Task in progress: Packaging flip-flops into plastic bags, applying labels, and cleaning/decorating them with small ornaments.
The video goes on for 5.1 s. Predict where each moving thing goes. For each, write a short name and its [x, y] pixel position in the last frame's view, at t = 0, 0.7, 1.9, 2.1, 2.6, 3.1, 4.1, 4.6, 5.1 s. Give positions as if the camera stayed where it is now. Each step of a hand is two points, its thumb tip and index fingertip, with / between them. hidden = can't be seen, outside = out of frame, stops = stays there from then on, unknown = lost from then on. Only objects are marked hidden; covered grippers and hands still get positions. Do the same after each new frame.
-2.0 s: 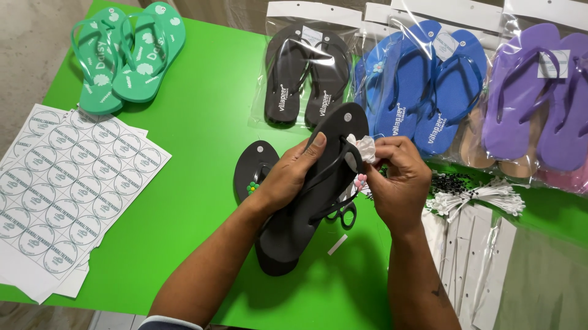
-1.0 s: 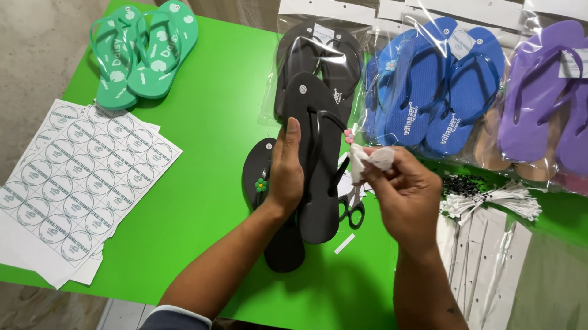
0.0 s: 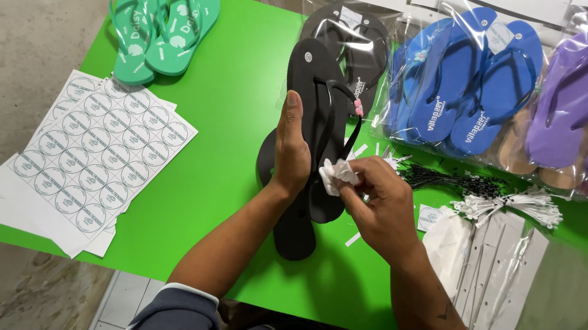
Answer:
black flip-flop with pink flower: [321, 130] [300, 112] [329, 124] [334, 132] [343, 165] [346, 178] [364, 193] [356, 194] [354, 206]
crumpled white tissue: [337, 174] [334, 228] [332, 199] [334, 208] [360, 164] [402, 154] [417, 136] [409, 158] [412, 145]
left hand: [290, 109]/[297, 93] [263, 89]/[270, 75] [361, 151]/[340, 107] [355, 146]/[343, 115] [342, 164]/[346, 147] [342, 173]/[347, 165] [393, 196]/[392, 168] [390, 198]/[390, 165] [392, 216]/[399, 182]
right hand: [340, 182]/[340, 165] [331, 228]/[323, 220] [334, 207]/[343, 181] [339, 214]/[338, 189] [372, 167]/[367, 156] [401, 160]/[415, 153] [421, 136]/[432, 136] [409, 163]/[423, 151] [416, 146]/[424, 142]

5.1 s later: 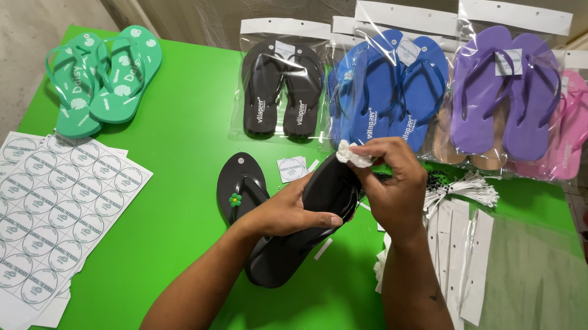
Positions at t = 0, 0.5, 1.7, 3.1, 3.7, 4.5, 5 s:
black flip-flop with pink flower: [308, 220] [301, 192] [305, 167] [292, 228] [285, 229] stops
crumpled white tissue: [352, 155] [364, 176] stops
black flip-flop with green flower: [249, 217] [249, 217] [249, 217] [245, 241] [239, 237] stops
left hand: [342, 223]/[343, 190] [309, 151]/[319, 154] [286, 141]/[276, 136] [247, 249]/[217, 226] [251, 258]/[205, 222] [372, 243]/[374, 210] [408, 210]/[393, 180]
right hand: [349, 156]/[354, 151] [375, 160]/[377, 138] [327, 188]/[339, 148] [310, 245]/[319, 218] [287, 267]/[308, 233] [386, 244]/[382, 232] [417, 175]/[412, 167]

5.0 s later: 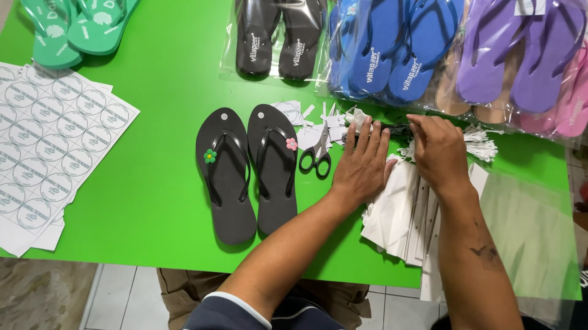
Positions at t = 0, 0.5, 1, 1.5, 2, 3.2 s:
right hand: [412, 124]/[408, 115] [407, 119]/[403, 116] [412, 121]/[412, 121] [409, 121]/[407, 123] [408, 118]/[411, 123] [419, 113]/[424, 119]

